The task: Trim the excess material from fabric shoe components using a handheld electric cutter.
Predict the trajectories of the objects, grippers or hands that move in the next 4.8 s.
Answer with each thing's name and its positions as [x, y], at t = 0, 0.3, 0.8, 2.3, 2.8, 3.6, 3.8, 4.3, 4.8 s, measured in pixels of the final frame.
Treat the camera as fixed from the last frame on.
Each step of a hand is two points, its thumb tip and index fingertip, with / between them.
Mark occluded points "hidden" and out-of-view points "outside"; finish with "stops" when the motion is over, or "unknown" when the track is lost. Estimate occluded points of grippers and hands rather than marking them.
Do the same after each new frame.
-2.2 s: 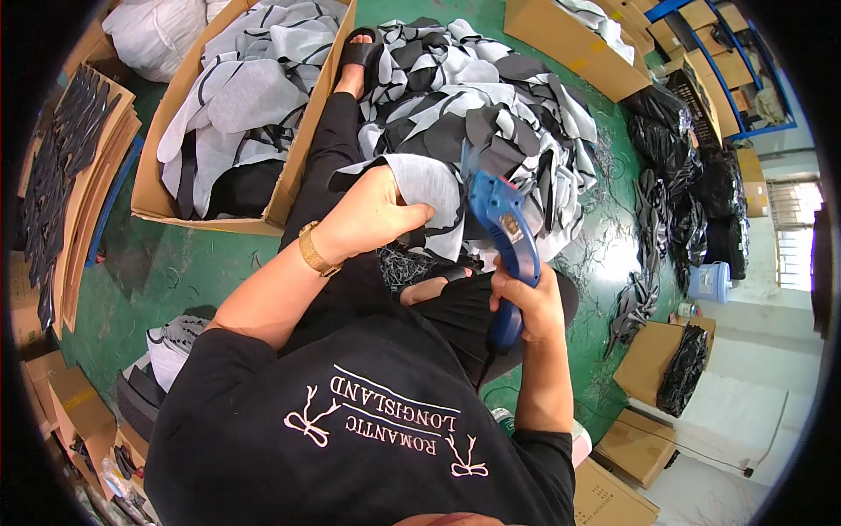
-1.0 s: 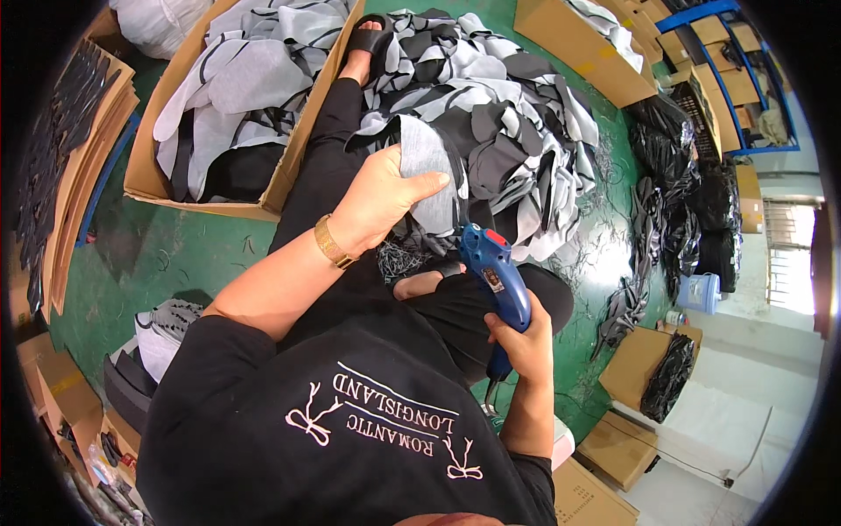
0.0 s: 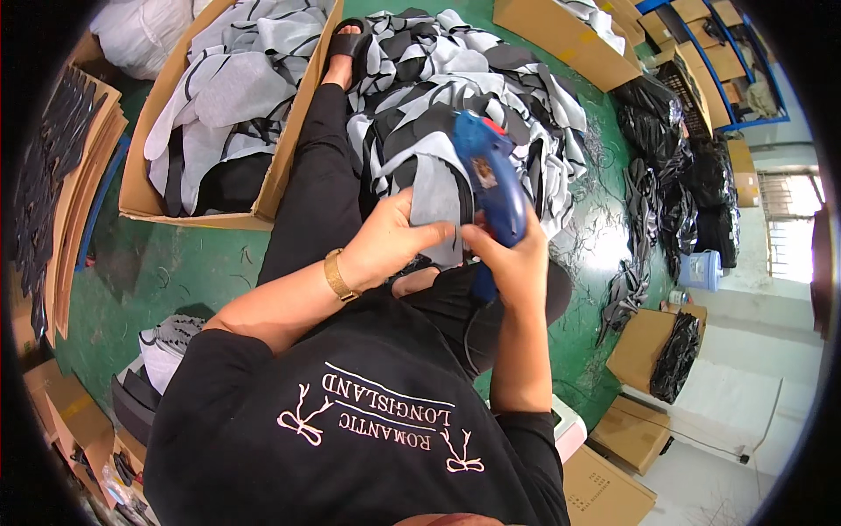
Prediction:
blue electric cutter: [493, 187] [474, 193] [494, 267] [525, 220] [550, 207] [521, 204] [495, 184] [484, 186] [485, 182]
gray fabric shoe piece with black trim: [434, 195] [430, 230] [420, 195] [404, 220] [187, 119] [201, 164] stops
gray fabric shoe piece with black trim: hidden hidden hidden hidden hidden [427, 203] [452, 192] [439, 173] [425, 157]
left hand: [449, 223]/[455, 207] [438, 193]/[449, 195] [423, 180]/[430, 170] [391, 207]/[406, 192] [208, 143]/[209, 134] [406, 167]/[409, 171] [435, 172]/[444, 174] [450, 185]/[456, 180] [451, 177]/[456, 172]
right hand: [470, 230]/[491, 215] [458, 239]/[474, 223] [485, 304]/[490, 283] [508, 255]/[503, 238] [538, 226]/[531, 216] [511, 220]/[507, 216] [480, 209]/[486, 196] [463, 227]/[484, 206] [464, 219]/[483, 204]

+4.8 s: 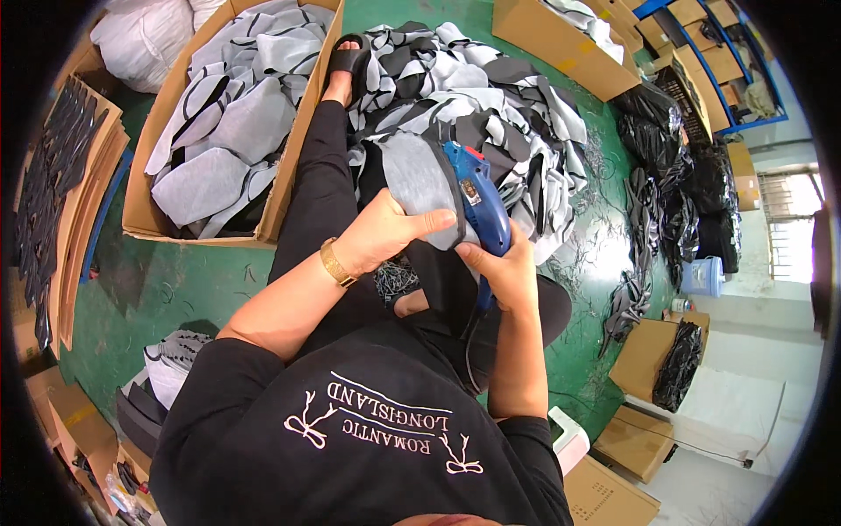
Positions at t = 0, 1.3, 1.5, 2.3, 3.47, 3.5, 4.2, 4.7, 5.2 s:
blue electric cutter: [481, 206] [496, 275] [501, 270] [495, 283] [479, 218] [482, 219] [493, 290] [486, 285] [519, 255]
gray fabric shoe piece with black trim: [420, 184] [398, 180] [405, 185] [401, 179] [429, 232] [428, 233] [420, 222] [426, 235] [432, 235]
left hand: [446, 207]/[451, 200] [435, 210]/[431, 214] [437, 213]/[437, 213] [434, 206]/[436, 218] [435, 187]/[449, 183] [434, 185]/[448, 181] [439, 196]/[448, 162] [450, 211]/[458, 178] [446, 209]/[456, 178]
right hand: [461, 245]/[479, 229] [483, 311]/[488, 290] [487, 306]/[491, 286] [483, 318]/[488, 297] [465, 262]/[478, 243] [468, 262]/[477, 244] [486, 325]/[480, 309] [478, 326]/[470, 309] [506, 293]/[499, 279]

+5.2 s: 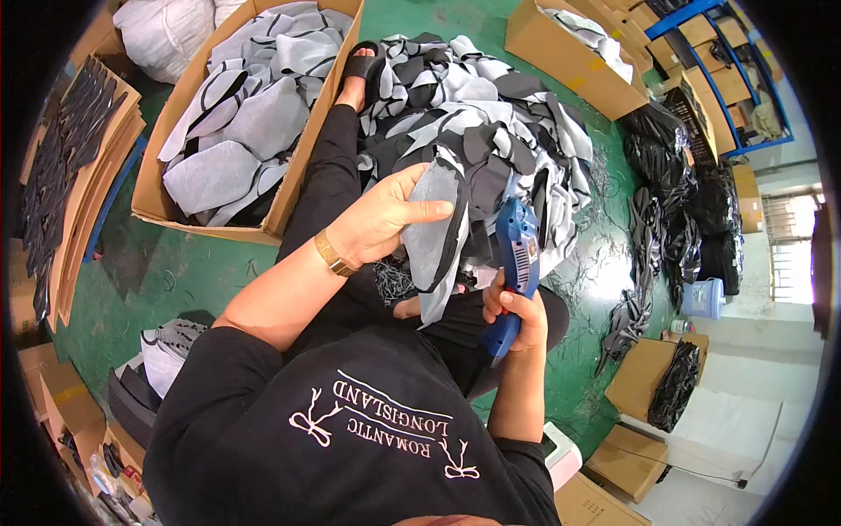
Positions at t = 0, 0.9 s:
blue electric cutter: [519, 260] [506, 294]
left hand: [450, 209]/[461, 181] [419, 172]/[433, 174]
right hand: [504, 296]/[499, 283] [494, 325]/[492, 311]

